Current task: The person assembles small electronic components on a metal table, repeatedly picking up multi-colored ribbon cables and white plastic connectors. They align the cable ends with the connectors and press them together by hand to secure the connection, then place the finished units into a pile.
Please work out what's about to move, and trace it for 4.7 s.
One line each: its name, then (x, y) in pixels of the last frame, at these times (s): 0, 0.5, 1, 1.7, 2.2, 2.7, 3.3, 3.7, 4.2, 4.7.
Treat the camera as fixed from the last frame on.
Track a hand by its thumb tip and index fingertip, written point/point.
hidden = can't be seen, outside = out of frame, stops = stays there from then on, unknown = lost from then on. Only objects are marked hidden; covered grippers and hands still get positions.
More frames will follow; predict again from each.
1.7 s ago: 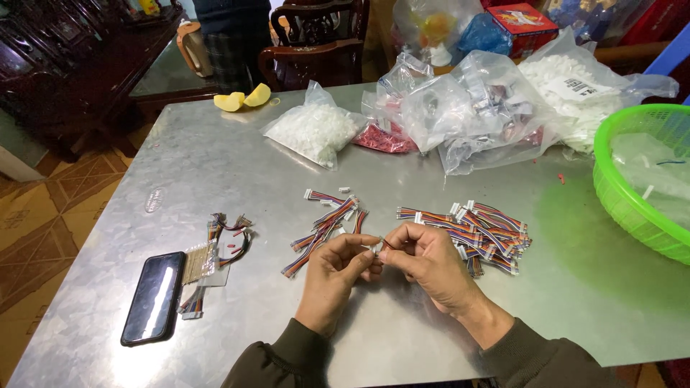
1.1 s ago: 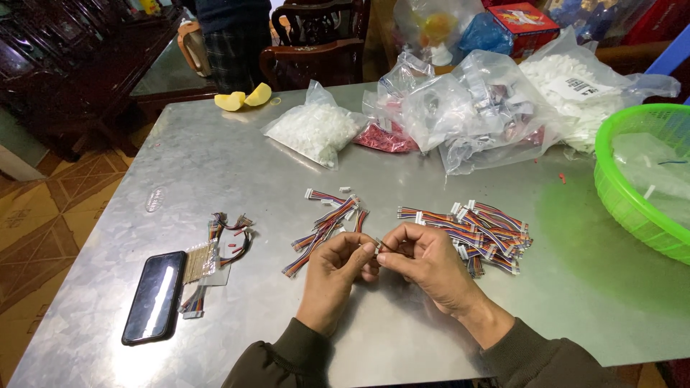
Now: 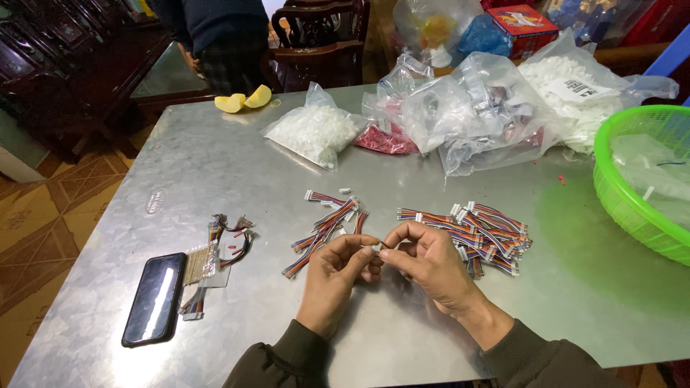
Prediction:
multicolored ribbon cable: (387, 248) (386, 248) (391, 249) (387, 253) (385, 255) (383, 253) (425, 228) hidden hidden hidden
small white plastic connector: (376, 249) (377, 253) (376, 253) (377, 253) (377, 254) (375, 253) (404, 230) hidden hidden hidden
multicolored ribbon cable: (327, 199) (327, 199) (327, 199) (327, 199) (327, 199) (327, 199) (327, 199) (323, 202) (335, 207) (351, 214)
bunch of multicolored ribbon cables: (322, 234) (322, 234) (322, 234) (322, 234) (322, 234) (322, 234) (338, 242) (334, 248) stops
left hand: (371, 249)/(376, 243) (374, 248)/(376, 254) (370, 250)/(380, 242) (370, 251)/(380, 244) (370, 253)/(382, 245) (368, 254)/(380, 250) (349, 255)/(351, 238) (334, 265)/(327, 238) (330, 257)/(307, 215) (326, 266)/(323, 218)
right hand: (380, 252)/(387, 251) (379, 255)/(385, 255) (383, 254)/(393, 257) (384, 254)/(391, 258) (386, 258)/(391, 261) (378, 257)/(386, 259) (397, 230)/(405, 227) (328, 209)/(334, 178) (344, 231)/(338, 231) (350, 217)/(346, 219)

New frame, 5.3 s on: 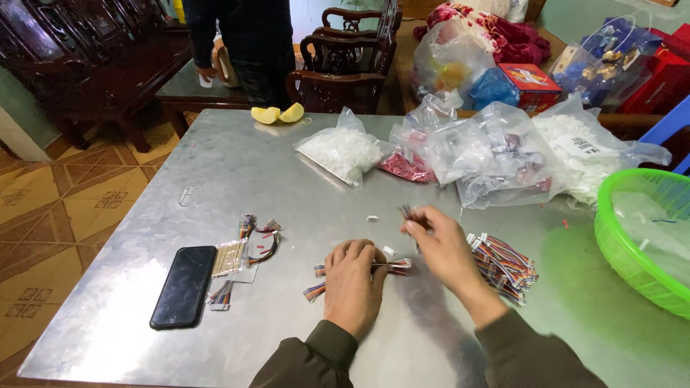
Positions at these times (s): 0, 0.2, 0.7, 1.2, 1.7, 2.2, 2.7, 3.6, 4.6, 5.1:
multicolored ribbon cable: (415, 223) (390, 208) (404, 243) (423, 275) (423, 260) (428, 267) (433, 270) (441, 267) (441, 264) (434, 270)
small white plastic connector: (373, 219) (373, 219) (387, 261) (393, 268) (393, 268) (393, 268) (393, 268) (393, 268) (401, 266) (402, 266)
bunch of multicolored ribbon cables: (363, 272) (363, 265) (339, 254) (360, 262) (394, 259) stops
left hand: (385, 267)/(382, 267) (383, 260)/(380, 262) (345, 251)/(349, 231) (374, 256)/(386, 253) (413, 278)/(412, 294) (412, 284)/(407, 299) (421, 288)/(412, 305) (382, 275)/(377, 271) (403, 267)/(406, 264) (403, 266)/(410, 255)
right hand: (408, 225)/(404, 227) (383, 203)/(380, 208) (397, 237)/(395, 243) (420, 273)/(421, 272) (414, 274)/(413, 267) (417, 276)/(419, 282) (423, 269)/(429, 278) (435, 261)/(437, 265) (425, 271)/(428, 272) (420, 276)/(417, 272)

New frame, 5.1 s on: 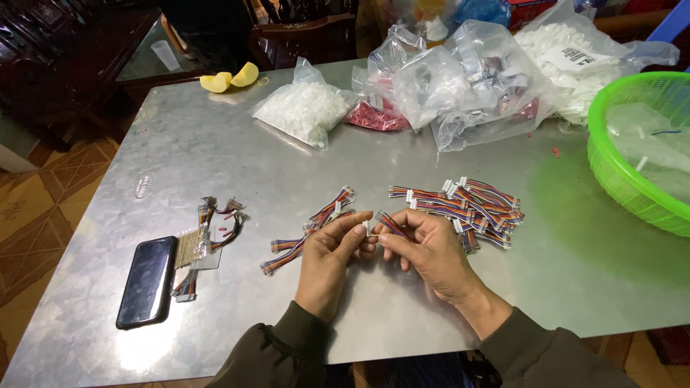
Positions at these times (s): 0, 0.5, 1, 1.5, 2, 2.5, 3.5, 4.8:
left hand: (362, 228)/(372, 214) (361, 229)/(365, 225) (370, 229)/(370, 233) (374, 233)/(375, 235) (376, 240)/(379, 224) (375, 241)/(379, 223) (371, 233)/(373, 236) (374, 243)/(380, 224)
right hand: (380, 236)/(378, 232) (374, 249)/(371, 243) (377, 239)/(382, 245) (380, 238)/(384, 237) stops

